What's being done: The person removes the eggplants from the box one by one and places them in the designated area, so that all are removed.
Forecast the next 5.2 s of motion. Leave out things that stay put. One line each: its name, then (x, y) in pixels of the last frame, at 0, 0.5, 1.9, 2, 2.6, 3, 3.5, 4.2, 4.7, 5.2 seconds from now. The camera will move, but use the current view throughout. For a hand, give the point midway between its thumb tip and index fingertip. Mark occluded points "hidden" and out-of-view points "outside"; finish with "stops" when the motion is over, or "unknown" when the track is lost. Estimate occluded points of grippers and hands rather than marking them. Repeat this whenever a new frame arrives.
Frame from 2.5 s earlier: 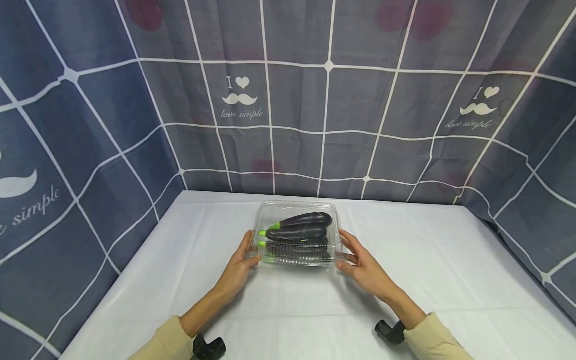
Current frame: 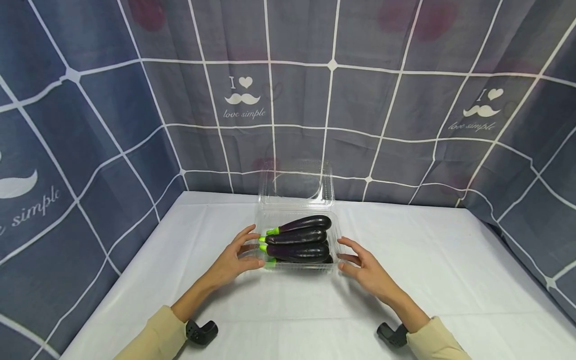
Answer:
dark purple eggplant with green stem: (303, 223) (303, 223) (302, 226) (302, 226) (304, 228) (304, 227) (305, 224) (315, 221) (320, 219) (326, 222)
right hand: (337, 254) (337, 256) (306, 224) (306, 225) (307, 228) (307, 229) (308, 226) (315, 224) (317, 224) (320, 226)

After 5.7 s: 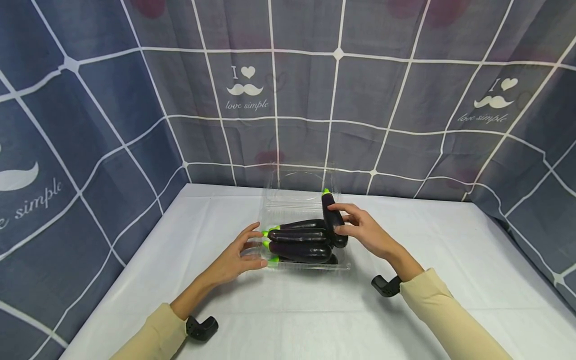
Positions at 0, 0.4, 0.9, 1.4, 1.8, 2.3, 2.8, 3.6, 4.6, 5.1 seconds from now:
dark purple eggplant with green stem: (334, 219) (334, 222) (342, 225) (358, 230) (364, 240) (362, 250) stops
right hand: (330, 221) (329, 225) (337, 229) (354, 233) (360, 240) (356, 250) (354, 252) (354, 251) (361, 244) (364, 241)

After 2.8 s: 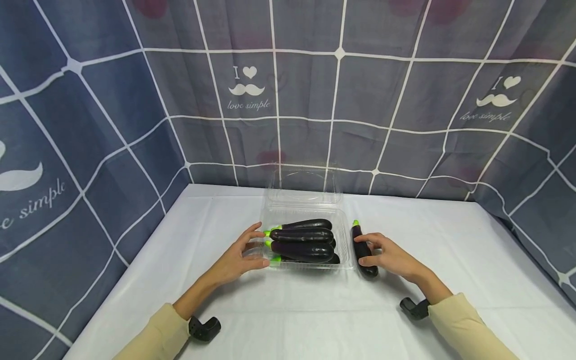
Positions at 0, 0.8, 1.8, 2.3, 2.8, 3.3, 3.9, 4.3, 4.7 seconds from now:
right hand: (357, 252) (356, 251) (363, 243) (366, 240) (360, 241) (350, 236) (331, 230) (316, 231) (304, 227)

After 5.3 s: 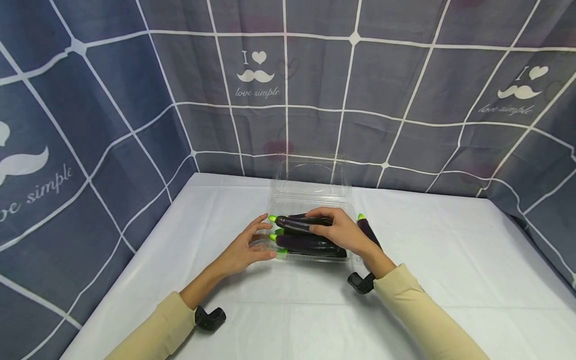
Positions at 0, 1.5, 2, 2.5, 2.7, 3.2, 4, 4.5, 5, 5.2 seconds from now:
dark purple eggplant with green stem: (306, 225) (310, 216) (320, 213) (329, 214) (335, 217) (340, 219) (349, 222) (369, 227) (382, 232) (388, 236)
right hand: (305, 223) (307, 219) (315, 215) (323, 215) (328, 216) (334, 218) (346, 221) (364, 225) (379, 230) (383, 232)

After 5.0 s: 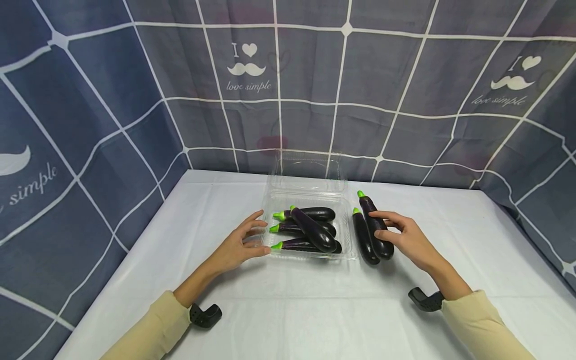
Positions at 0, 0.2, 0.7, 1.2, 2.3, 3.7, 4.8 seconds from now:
dark purple eggplant with green stem: (376, 226) (381, 230) (387, 234) (384, 235) (378, 237) stops
right hand: (372, 224) (377, 226) (386, 230) (381, 230) (383, 231) (380, 223) (333, 226)

